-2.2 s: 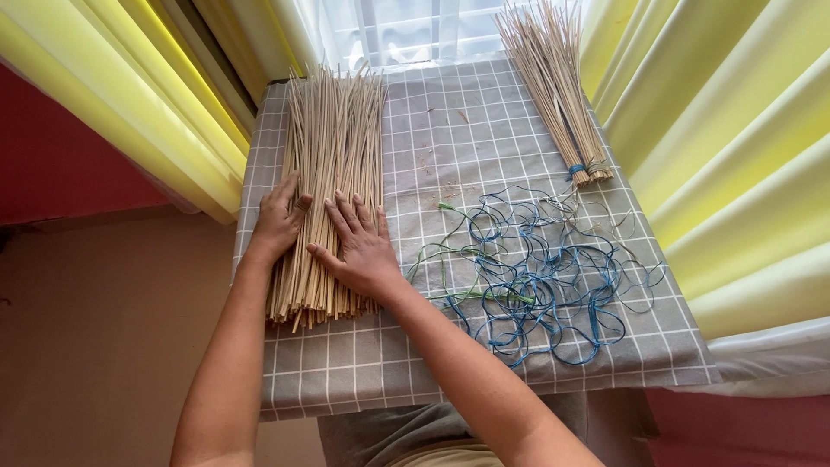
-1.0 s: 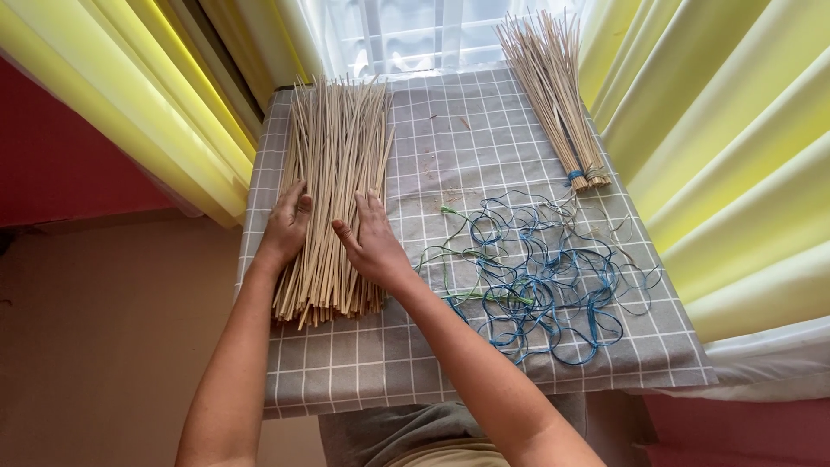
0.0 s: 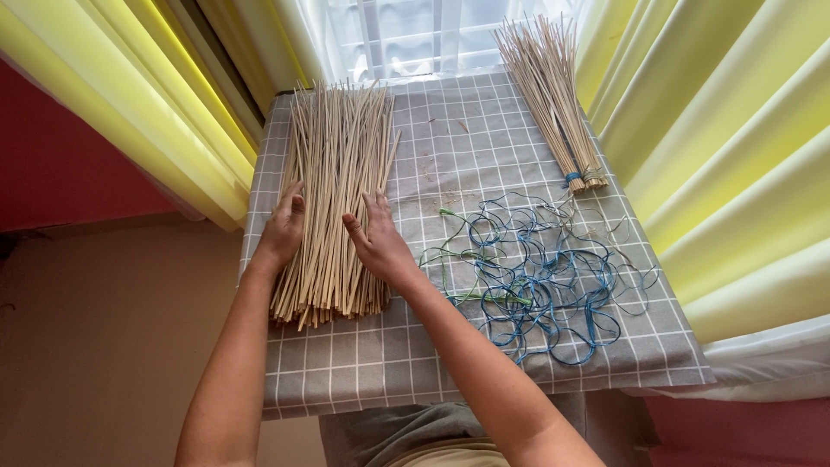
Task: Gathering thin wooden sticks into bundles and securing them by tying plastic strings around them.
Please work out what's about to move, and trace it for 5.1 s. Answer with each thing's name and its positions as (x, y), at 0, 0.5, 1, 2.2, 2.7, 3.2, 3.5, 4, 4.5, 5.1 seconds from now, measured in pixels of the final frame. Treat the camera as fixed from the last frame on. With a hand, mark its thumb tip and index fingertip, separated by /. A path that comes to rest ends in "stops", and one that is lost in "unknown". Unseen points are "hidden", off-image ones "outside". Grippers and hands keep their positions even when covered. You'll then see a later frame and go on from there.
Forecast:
bundle of thin sticks: (543, 109) (543, 109) (543, 109) (541, 103) (541, 98) (528, 123) (443, 174) (436, 169) (444, 172) (434, 175)
blue plastic string: (572, 176) (572, 176) (572, 176) hidden (555, 163) (565, 238) (499, 328) (443, 315) stops
left hand: (300, 195)/(303, 182) (402, 198)/(418, 166) (440, 231)/(443, 245) (457, 267)/(469, 259) (456, 266)/(468, 258) (452, 261)/(461, 248) (443, 219)/(487, 211) (456, 190)/(459, 214) (462, 197)/(463, 218) (449, 196)/(455, 215)
right hand: (340, 213)/(364, 193) (406, 172)/(367, 164) (591, 138)/(576, 154) (543, 145)/(564, 140) (543, 124)/(534, 144) (562, 183)/(531, 191) (496, 264)/(462, 278) (474, 305)/(466, 294) (451, 324)/(445, 317) (461, 319)/(446, 308)

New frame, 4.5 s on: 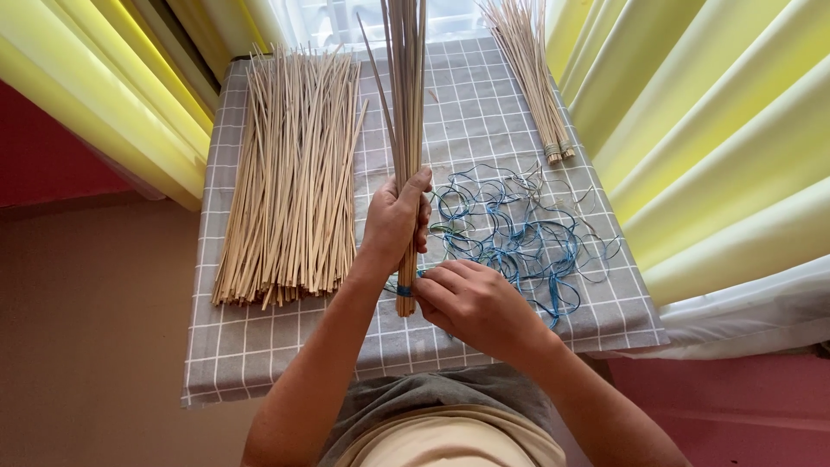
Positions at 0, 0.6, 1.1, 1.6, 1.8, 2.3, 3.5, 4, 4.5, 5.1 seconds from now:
bundle of thin sticks: (407, 140) (397, 143) (400, 145) (369, 141) (356, 143) (344, 138) (317, 133) (299, 136) (241, 148) (251, 158)
blue plastic string: (405, 291) (405, 288) (409, 289) (415, 279) (412, 272) (432, 272) (435, 281) (438, 283) (444, 280) (405, 301)
left hand: (425, 167)/(428, 188) (413, 165)/(420, 186) (416, 168)/(424, 190) (387, 160)/(399, 180) (373, 158)/(387, 176) (372, 162)/(390, 181) (362, 163)/(384, 179) (340, 161)/(364, 176) (281, 161)/(312, 172) (274, 163)/(304, 181)
right hand: (416, 296)/(410, 289) (426, 291)/(411, 281) (421, 295)/(418, 287) (434, 284)/(435, 282) (440, 274)/(440, 273) (450, 253)/(419, 248) (439, 265)/(424, 253) (449, 269)/(428, 262) (454, 266)/(445, 255) (395, 322)/(374, 319)

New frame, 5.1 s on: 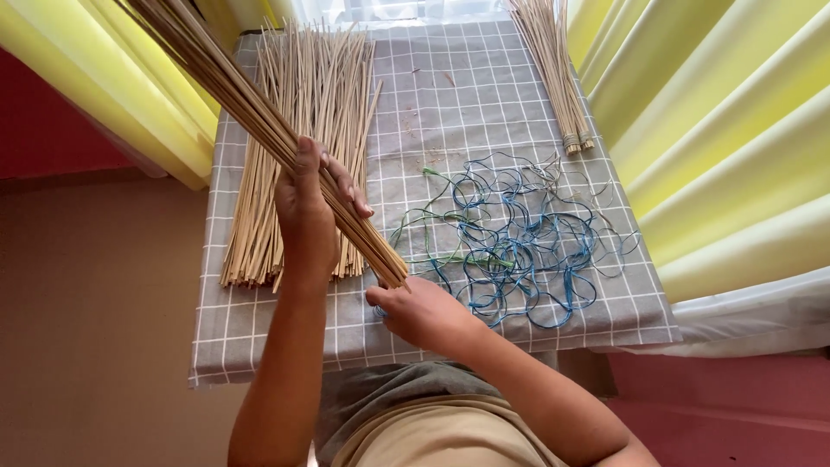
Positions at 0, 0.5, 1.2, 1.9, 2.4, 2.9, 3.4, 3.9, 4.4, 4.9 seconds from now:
large pile of loose sticks: (298, 156) (298, 156) (298, 156) (298, 156) (298, 156) (298, 156) (298, 156) (298, 156) (337, 150) (331, 151)
bundle of thin sticks: (275, 136) (300, 137) (318, 141) (395, 146) (343, 144) (296, 131) (300, 141) (304, 145) hidden hidden
blue plastic string: (433, 290) (391, 306) (424, 303) stops
left hand: (299, 142)/(327, 163) (323, 147)/(345, 168) (343, 158)/(361, 178) (431, 190)/(420, 219) (363, 170)/(340, 208) (312, 143)/(282, 160) (325, 155)/(286, 178) (323, 143)/(274, 154) (351, 155)/(307, 118) (365, 152)/(350, 119)
right hand: (408, 311)/(387, 307) (408, 314)/(401, 289) (423, 303)/(420, 291) (417, 272)/(410, 277) (383, 286)/(378, 261) (402, 289)/(388, 275) (418, 283)/(406, 266) (428, 279)/(415, 263) stops

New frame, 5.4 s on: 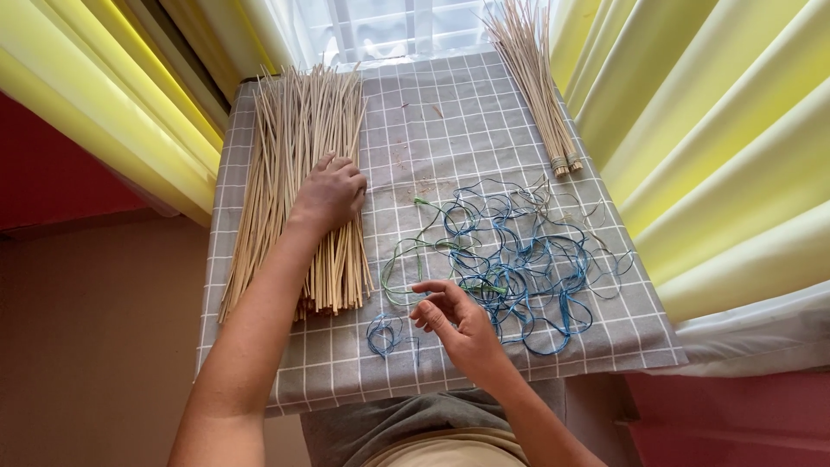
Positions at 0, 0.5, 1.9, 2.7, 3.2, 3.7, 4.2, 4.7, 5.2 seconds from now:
bundle of thin sticks: (533, 96) (533, 96) (533, 96) (530, 87) (521, 96) (391, 188) (385, 191) (404, 193) (396, 196)
white plastic string: (559, 163) (559, 163) (559, 163) (569, 190) (575, 207) (444, 326) (420, 328) (420, 337) (416, 325)
left hand: (368, 197)/(366, 189) (371, 219)/(369, 185) (421, 291)/(430, 280) (431, 315)/(440, 309) (427, 300)/(438, 293) (424, 215)/(443, 231) (413, 209)/(424, 227) (425, 217)/(435, 238) (408, 213)/(425, 233)
right hand: (425, 307)/(414, 294) (427, 308)/(416, 294) (568, 133)/(576, 142) (546, 138)/(567, 130) (568, 174)/(564, 160) (455, 291)/(434, 271) (439, 319)/(425, 311) (428, 334)/(426, 329) (445, 331)/(442, 325)

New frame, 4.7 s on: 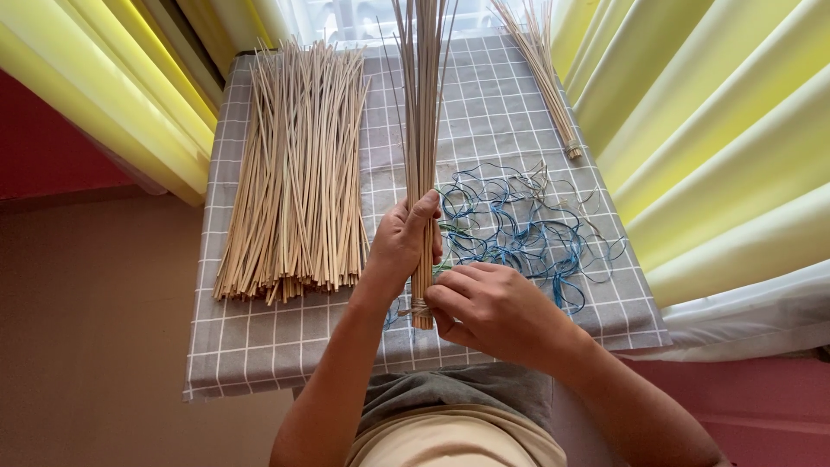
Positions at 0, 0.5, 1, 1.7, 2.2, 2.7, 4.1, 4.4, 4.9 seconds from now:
bundle of thin sticks: (421, 158) (413, 162) (330, 155) (304, 162) (260, 170) (313, 181) (318, 184) (354, 178) (369, 173)
white plastic string: (421, 310) (418, 299) (443, 289) (451, 341) (561, 378) (687, 123) (435, 284) stops
left hand: (430, 193)/(438, 215) (413, 188)/(429, 210) (376, 196)/(398, 209) (360, 207)/(373, 213) (332, 220)/(342, 228) (365, 237)/(371, 242) (363, 236)/(369, 243) (394, 229)/(400, 235) (406, 227)/(416, 237)
right hand: (431, 306)/(428, 302) (445, 306)/(444, 300) (464, 279)/(440, 275) (440, 326)/(427, 325) (804, 132)/(766, 107) outside (442, 301)/(421, 274) (432, 282)/(421, 273) (404, 291)/(390, 287)

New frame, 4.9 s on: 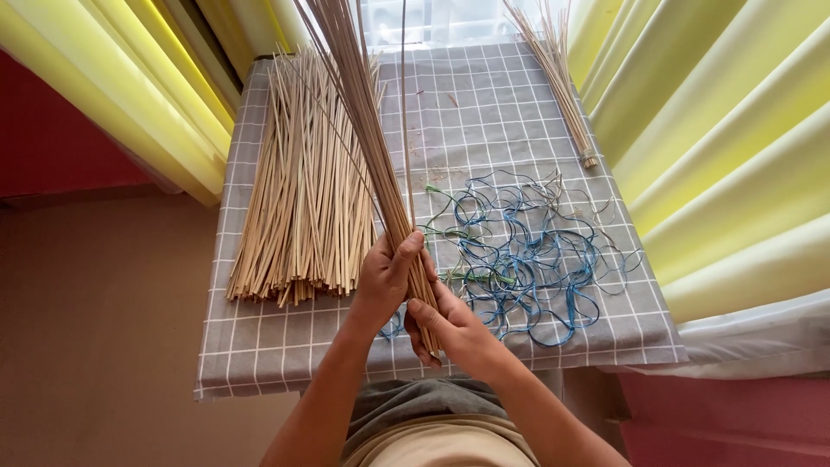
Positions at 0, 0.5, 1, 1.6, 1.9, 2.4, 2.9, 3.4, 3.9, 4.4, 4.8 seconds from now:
large pile of loose sticks: (309, 179) (309, 179) (309, 179) (309, 179) (309, 179) (309, 179) (309, 179) (324, 172) (322, 166) (316, 169) (315, 168)
bundle of thin sticks: (381, 179) (357, 152) (301, 135) (302, 153) (301, 156) (301, 163) hidden hidden hidden hidden hidden
left hand: (417, 233)/(426, 243) (397, 212)/(378, 241) (316, 163)/(294, 181) (322, 173)/(293, 184) (322, 177)/(295, 188) (324, 179)/(281, 165) (306, 149)/(286, 154) (330, 164)/(301, 141) (305, 157)/(301, 135) (314, 171)/(305, 141) (306, 169)/(300, 138)
right hand: (413, 298)/(399, 293) (386, 302)/(395, 301) (402, 311)/(393, 290) (405, 312)/(394, 292) (403, 314)/(393, 296) (401, 313)/(390, 296) (402, 314)/(391, 296) (376, 260)/(371, 247) (318, 177)/(333, 155) (319, 191)/(331, 162) (313, 191)/(329, 161)

